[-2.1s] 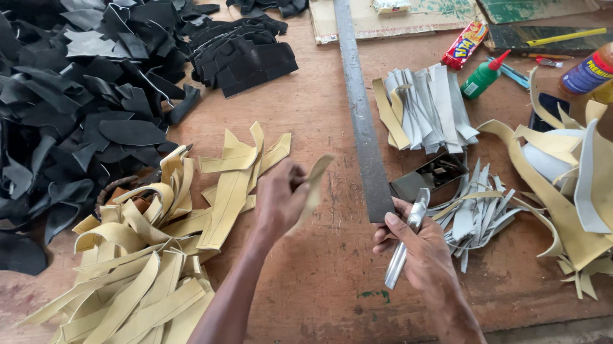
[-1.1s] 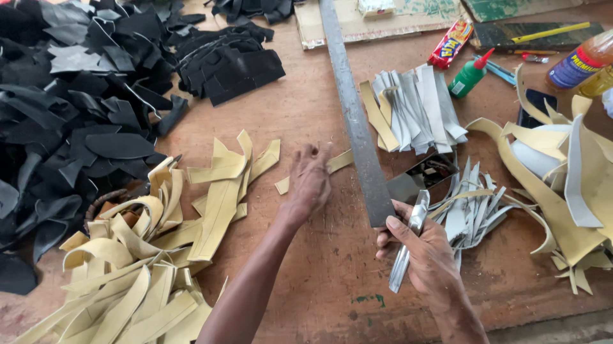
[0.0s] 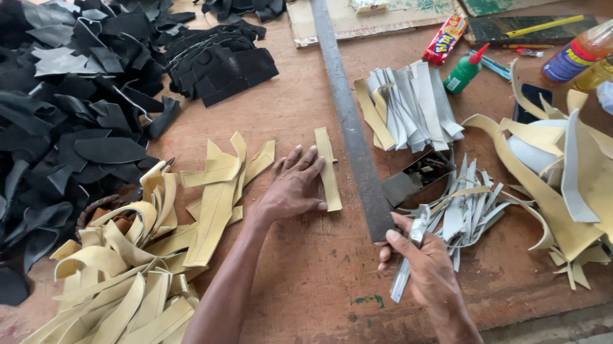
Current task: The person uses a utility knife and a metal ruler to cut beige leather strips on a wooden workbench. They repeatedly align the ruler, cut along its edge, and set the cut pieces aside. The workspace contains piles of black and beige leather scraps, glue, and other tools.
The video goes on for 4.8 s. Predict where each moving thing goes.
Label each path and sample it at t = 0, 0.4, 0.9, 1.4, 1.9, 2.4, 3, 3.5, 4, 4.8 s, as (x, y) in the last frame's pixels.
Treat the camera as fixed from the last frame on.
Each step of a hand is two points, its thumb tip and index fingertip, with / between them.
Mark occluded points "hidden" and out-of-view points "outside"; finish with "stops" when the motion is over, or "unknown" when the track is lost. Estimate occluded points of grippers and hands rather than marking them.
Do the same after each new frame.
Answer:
long dark metal ruler: (349, 119) (338, 125) (325, 124) (324, 125) (326, 124) (326, 126) (327, 126) stops
silver utility knife: (410, 252) (390, 261) (364, 255) (351, 253) (349, 252) (347, 252) (345, 252) (347, 251) (349, 250) (368, 148)
short beige leather strip: (328, 169) (333, 163) (343, 164) stops
left hand: (324, 214)/(321, 158) (334, 191)/(329, 144) (333, 172)/(323, 138) (333, 172)/(322, 139) (332, 168)/(323, 138) (337, 182)/(323, 138) (334, 192)/(322, 136) (336, 193)/(322, 137) (338, 199)/(322, 136) (344, 203)/(336, 132)
right hand: (394, 235)/(386, 213) (372, 247)/(364, 224) (331, 268)/(363, 215) (334, 262)/(357, 224) (333, 258)/(356, 222) (332, 258)/(355, 223) (330, 259)/(354, 223) (333, 256)/(355, 221) (334, 256)/(358, 221) (361, 140)/(358, 141)

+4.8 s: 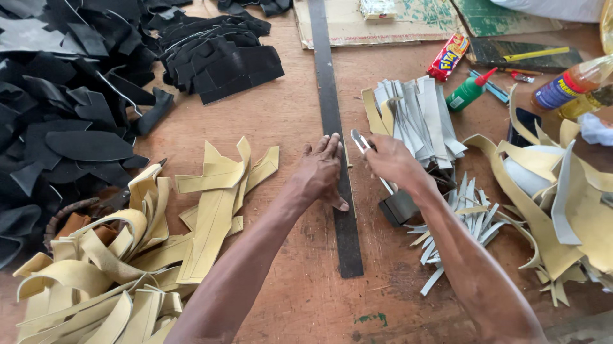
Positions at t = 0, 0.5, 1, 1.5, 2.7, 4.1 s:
silver utility knife: (372, 160) (363, 144) (369, 162) (377, 220) (367, 140) (384, 170)
left hand: (344, 214)/(338, 141) (345, 214)/(338, 171) (348, 211)/(345, 158) (346, 209)/(340, 154) (347, 217)/(340, 148) (344, 212)/(336, 166)
right hand: (367, 152)/(362, 152) (353, 135)/(352, 143) (362, 155)/(359, 156) (372, 214)/(365, 209) (355, 133)/(357, 141) (373, 159)/(367, 156)

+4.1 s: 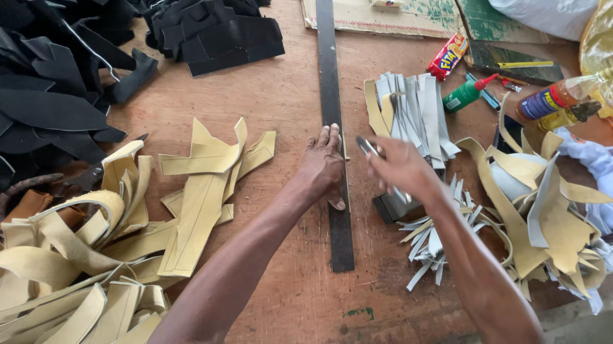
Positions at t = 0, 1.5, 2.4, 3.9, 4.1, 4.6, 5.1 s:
silver utility knife: (380, 165) (376, 165) (377, 189) (362, 146) (369, 168) (366, 140) (375, 144)
left hand: (335, 204)/(329, 157) (337, 210)/(336, 175) (336, 208)/(335, 147) (340, 211)/(334, 141) (341, 210)/(337, 139) (338, 211)/(337, 138) (339, 209)/(337, 153)
right hand: (371, 153)/(364, 149) (371, 156)/(366, 143) (370, 181)/(367, 174) (358, 142)/(359, 148) (367, 163)/(369, 170) (356, 149)/(366, 143) (363, 153)/(374, 143)

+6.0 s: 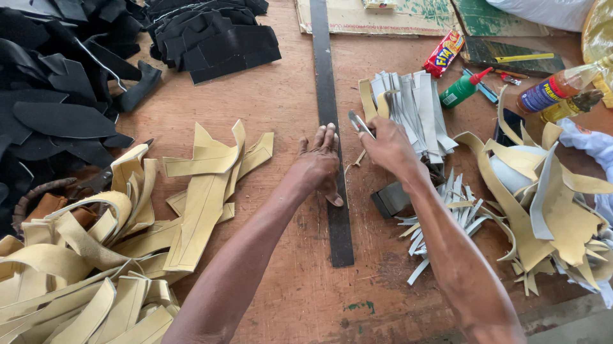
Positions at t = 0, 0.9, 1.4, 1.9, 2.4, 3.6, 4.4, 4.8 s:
silver utility knife: (368, 136) (351, 110) (344, 112) (359, 126) (364, 142) (349, 112) (365, 133) (344, 109)
left hand: (339, 209)/(332, 134) (339, 209)/(333, 142) (337, 209)/(333, 141) (338, 209)/(331, 131) (338, 207)/(332, 133) (337, 209)/(337, 151) (340, 208)/(334, 135) (340, 209)/(337, 159)
right hand: (360, 137)/(366, 135) (340, 123)/(349, 105) (343, 126)/(346, 112) (353, 129)/(355, 137) (363, 143)/(368, 148) (343, 121)/(344, 106) (363, 140)/(369, 138) (341, 125)/(345, 112)

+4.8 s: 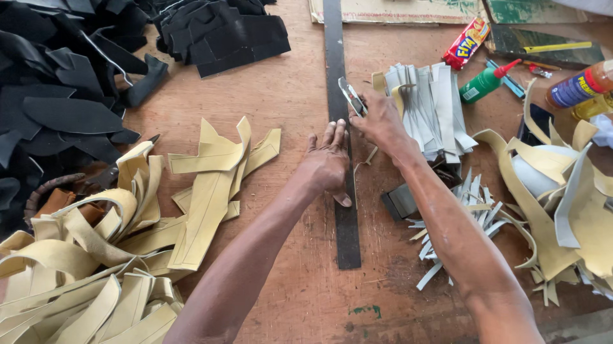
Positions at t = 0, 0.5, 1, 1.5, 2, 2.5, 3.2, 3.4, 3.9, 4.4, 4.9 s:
silver utility knife: (356, 103) (392, 126) (375, 178) (379, 223) (382, 232) (367, 148) (381, 178) (374, 194) (375, 234) (370, 162) (392, 210)
left hand: (348, 208)/(347, 156) (344, 206)/(341, 129) (343, 211)/(336, 185) (345, 210)/(342, 187) (344, 207)/(340, 190) (347, 211)/(347, 168) (346, 211)/(344, 161) (348, 210)/(344, 151) (346, 210)/(344, 185) (347, 213)/(345, 153) (347, 211)/(341, 147)
right hand: (353, 120)/(357, 107) (389, 134)/(390, 133) (372, 180)/(370, 180) (376, 218)/(373, 214) (384, 241)/(382, 240) (371, 163)/(371, 145) (381, 187)/(382, 173) (369, 197)/(367, 190) (376, 237)/(374, 239) (362, 173)/(372, 152) (389, 223)/(385, 211)

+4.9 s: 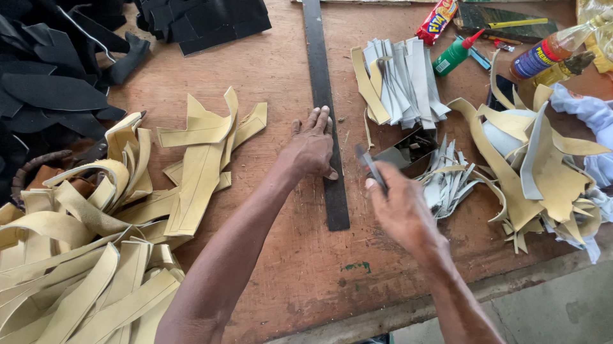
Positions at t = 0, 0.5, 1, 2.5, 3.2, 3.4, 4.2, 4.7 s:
long dark metal ruler: (322, 94) (321, 94) (321, 95) (306, 115) stops
silver utility knife: (375, 174) (363, 175) (358, 184) (368, 231) (360, 232) (363, 232) (427, 236) (424, 232)
short beige leather strip: hidden hidden hidden (346, 120) (380, 93) stops
left hand: (334, 182)/(325, 123) (334, 183)/(328, 141) (334, 182)/(329, 143) (336, 110)/(327, 100) (350, 133)/(346, 136) (351, 121)/(350, 115) (373, 238)/(384, 204) (370, 244)/(377, 219)
right hand: (373, 185)/(369, 176) (362, 183)/(361, 171) (360, 190)/(358, 194) (360, 239)/(370, 221) (354, 241)/(361, 225) (357, 242)/(363, 226) (415, 240)/(418, 227) (401, 237)/(393, 229)

